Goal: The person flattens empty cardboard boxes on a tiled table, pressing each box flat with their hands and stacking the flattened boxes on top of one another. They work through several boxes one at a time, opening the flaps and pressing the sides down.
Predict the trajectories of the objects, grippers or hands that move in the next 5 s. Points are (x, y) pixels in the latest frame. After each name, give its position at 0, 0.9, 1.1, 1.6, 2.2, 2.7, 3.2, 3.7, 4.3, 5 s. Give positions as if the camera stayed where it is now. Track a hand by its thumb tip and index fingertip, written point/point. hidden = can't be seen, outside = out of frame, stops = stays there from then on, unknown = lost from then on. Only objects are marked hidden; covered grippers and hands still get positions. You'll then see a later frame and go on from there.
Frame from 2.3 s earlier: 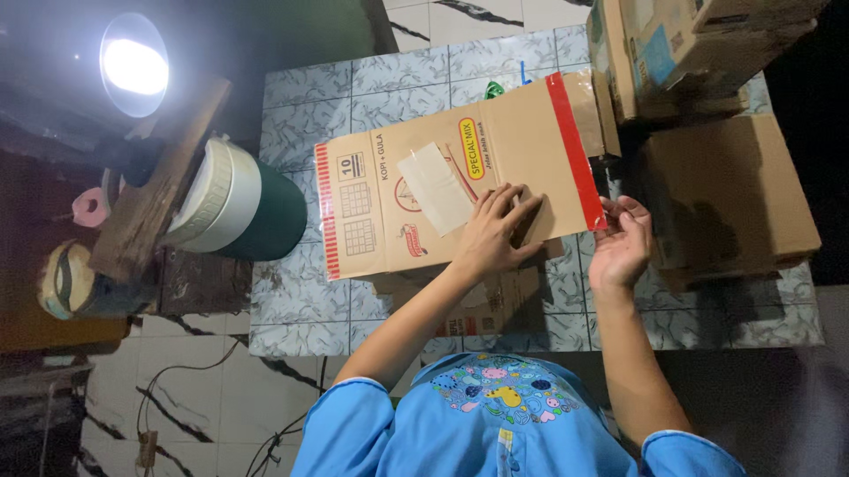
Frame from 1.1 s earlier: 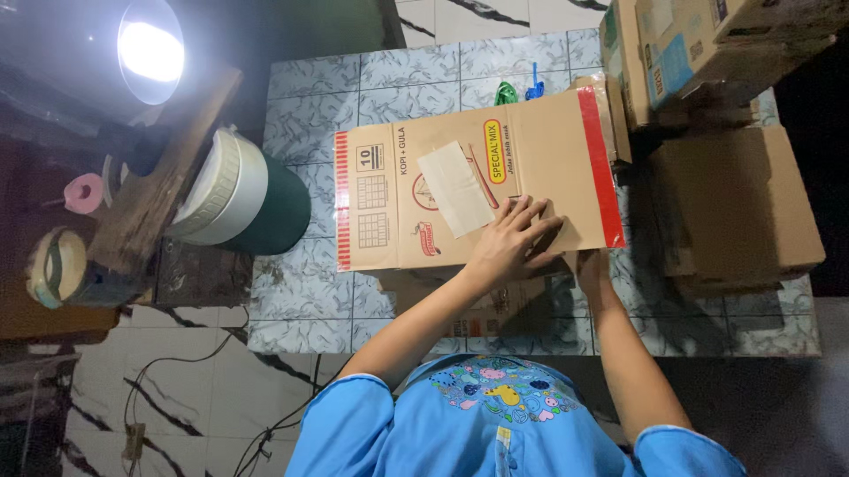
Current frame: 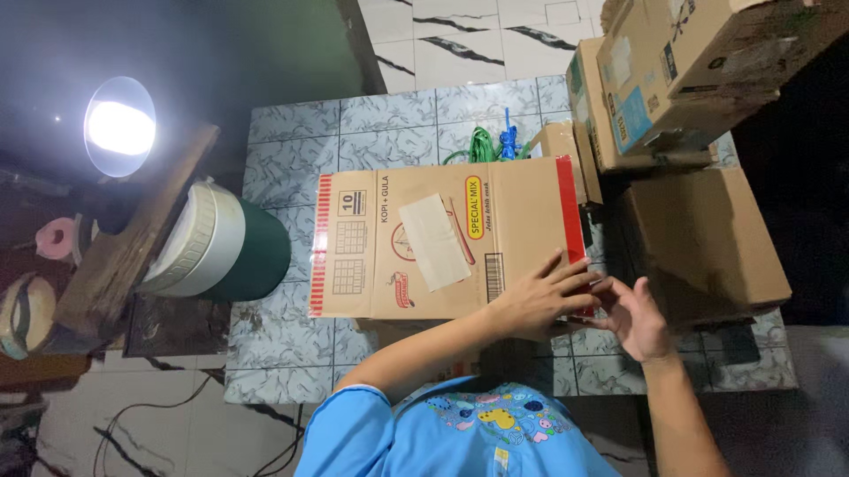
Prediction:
Special Mix cardboard box with red tape: (451, 241) (455, 240) (452, 233) (457, 217) (433, 219) (440, 254) (444, 277) (445, 285) (440, 263) (431, 269)
flattened cardboard box with orange labels: (458, 364) (458, 364) (458, 364) (458, 364) (458, 364) (458, 364) (458, 364) (458, 364) (458, 364) (483, 383)
left hand: (572, 329)/(596, 301) (577, 303)/(600, 288) (567, 299)/(593, 278) (571, 279)/(593, 253) (402, 197)/(375, 179) (366, 251)/(321, 239) (378, 272)/(333, 269) (436, 316)/(416, 278) (472, 371)/(476, 312) (464, 380)/(478, 341)
right hand: (645, 283)/(590, 288) (554, 166)/(523, 186) (591, 140)/(560, 156) (527, 103)/(521, 117) (491, 129)/(495, 111) (475, 182)/(494, 150) (490, 215)/(522, 179) (508, 275)/(544, 269) (500, 244)/(536, 236) (530, 275)/(532, 291)

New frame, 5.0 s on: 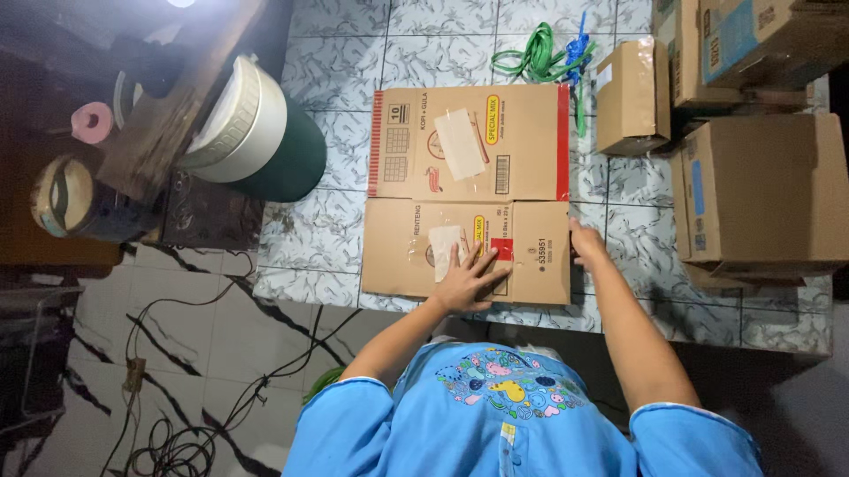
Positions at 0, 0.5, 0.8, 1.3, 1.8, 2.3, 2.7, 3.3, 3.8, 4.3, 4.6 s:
Special Mix cardboard box with red tape: (468, 193) (473, 187) (473, 183) (472, 186) (443, 208) (480, 202) (480, 187) (479, 197) stops
flattened cardboard box with orange labels: (528, 293) (544, 303) (586, 218) (634, 139) (570, 129) (482, 194) (480, 184) (478, 189) (475, 190) (475, 182) (475, 182)
left hand: (486, 308)/(507, 270) (489, 305)/(506, 269) (484, 302)/(498, 265) (481, 307)/(497, 272) (500, 296)/(513, 285) (468, 326)/(497, 302) (463, 303)/(480, 287) (430, 214)/(399, 189) (434, 220)/(401, 200) (598, 221)/(593, 198) (681, 232)/(670, 201)
right hand: (569, 215)/(567, 234) (568, 231)/(553, 234) (581, 213)/(582, 199) (682, 155)/(694, 136) (653, 153)/(667, 123) (544, 216)/(548, 200) (539, 218)/(558, 202) (529, 223)/(556, 199) (532, 230)/(556, 208) (694, 227)/(711, 219) (811, 236)/(848, 228)

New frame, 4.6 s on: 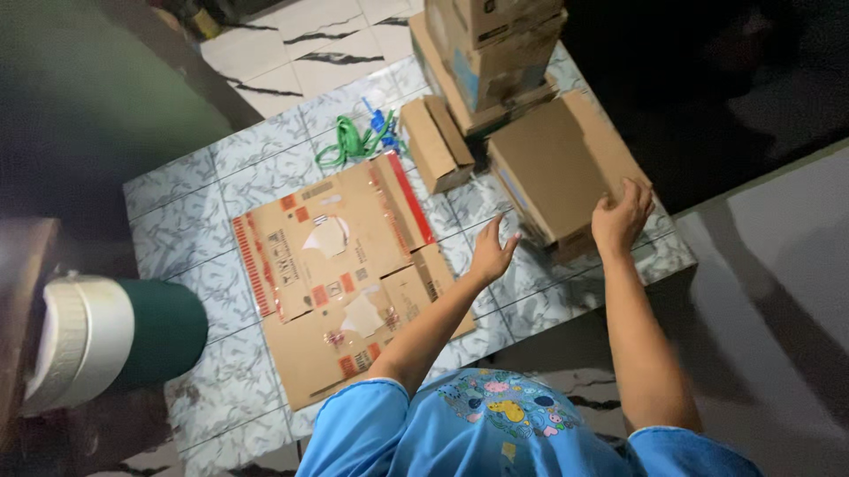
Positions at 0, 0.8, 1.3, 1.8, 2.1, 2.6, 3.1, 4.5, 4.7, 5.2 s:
plain brown box with blue label: (568, 170) (563, 178) (566, 189) (419, 203) (339, 257) (319, 304) (332, 293) (331, 281) (326, 266) (323, 258)
left hand: (518, 236)/(499, 212) (548, 230)/(502, 201) (546, 257)/(490, 214) (426, 279)/(363, 258) (379, 324)/(318, 322) (379, 356)/(330, 356) (250, 348)/(246, 348) (296, 357)/(278, 338) (289, 340)/(266, 325) (286, 335)/(273, 326)
right hand: (606, 196)/(626, 178) (611, 203)/(633, 194) (619, 231)/(641, 225) (491, 225)/(507, 206) (406, 230)/(408, 209) (352, 243)/(346, 230) (403, 239)/(411, 234) (397, 249)/(395, 238) (420, 245)/(401, 238) (406, 299)/(406, 263)

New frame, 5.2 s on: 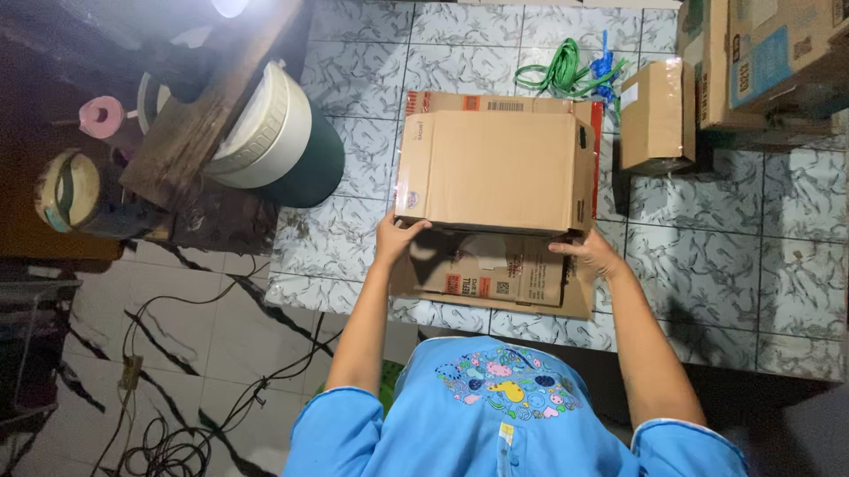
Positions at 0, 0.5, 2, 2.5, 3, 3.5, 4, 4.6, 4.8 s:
plain brown box with blue label: (496, 172) (498, 185) (495, 203) (495, 201) (492, 205) (496, 208) (495, 211) (496, 220) (495, 223)
left hand: (427, 223)/(415, 209) (433, 245)/(421, 236) (418, 150)/(408, 162) (424, 135)/(408, 157) (427, 141)/(434, 169) (429, 147)/(436, 172) (434, 144)/(443, 163) (438, 159)/(433, 160) (433, 162)/(417, 154)
right hand: (553, 252)/(562, 219) (569, 254)/(580, 241) (592, 173)/(580, 179) (581, 132)/(584, 162) (562, 138)/(554, 158) (564, 139)/(551, 157) (563, 145)/(555, 166) (557, 153)/(551, 172) (557, 156)/(555, 172)

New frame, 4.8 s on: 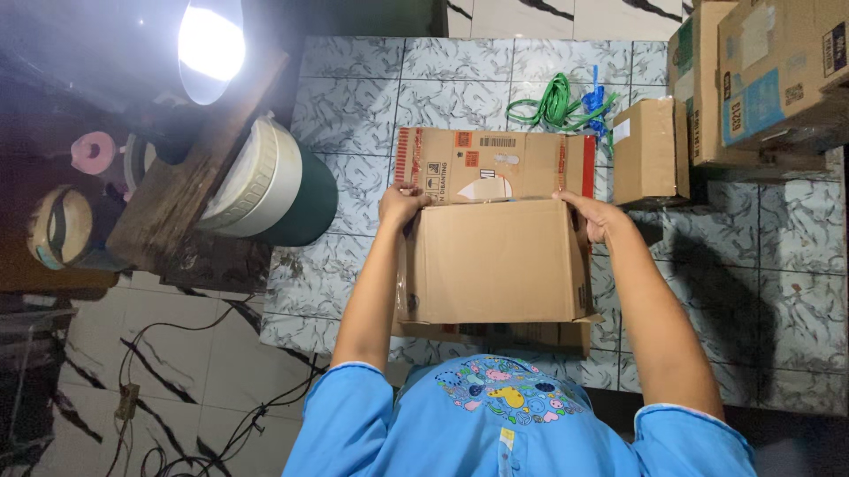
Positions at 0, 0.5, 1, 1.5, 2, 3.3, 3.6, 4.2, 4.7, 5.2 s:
plain brown box with blue label: (494, 261) (495, 269) (494, 265) (489, 246) (489, 241) (493, 243) (489, 245) (489, 244) (489, 252) (486, 253)
left hand: (429, 199)/(412, 190) (423, 196)/(418, 189) (424, 207)/(426, 194) (424, 197)/(419, 181) (474, 229)/(452, 196) (460, 236)/(449, 204) (437, 260)/(403, 236) (435, 262)/(398, 238) (438, 268)/(402, 242) (435, 269)/(399, 244)
right hand: (555, 193)/(553, 207) (557, 221)/(576, 214) (562, 216)/(572, 203) (511, 230)/(533, 199) (510, 229)/(533, 197) (520, 246)/(547, 211) (522, 271)/(566, 238) (533, 278)/(569, 245) (543, 287)/(571, 256) (538, 286)/(565, 256)

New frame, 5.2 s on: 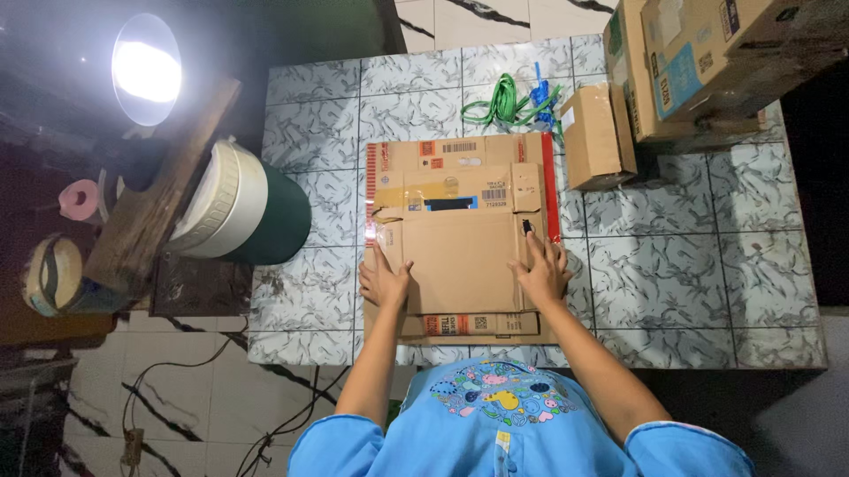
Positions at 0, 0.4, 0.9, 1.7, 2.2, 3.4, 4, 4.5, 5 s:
cardboard box with green-striped flaps: (776, 29) (776, 29) (776, 29) (776, 29) (776, 29) outside (703, 18) (614, 88) (513, 187)
left hand: (411, 263)/(374, 243) (411, 263)/(375, 242) (412, 263)/(374, 243) (491, 229)/(478, 204) (624, 140)/(622, 109) outside (705, 45)/outside (595, 146)/(571, 97) (487, 240)/(468, 203)
right hand: (509, 266)/(530, 234) (509, 265)/(530, 234) (509, 266)/(530, 234) (584, 227)/(590, 215) (747, 114)/(767, 99) outside (795, 61)/(844, 30) (670, 167)/(703, 142) (553, 247)/(572, 224)

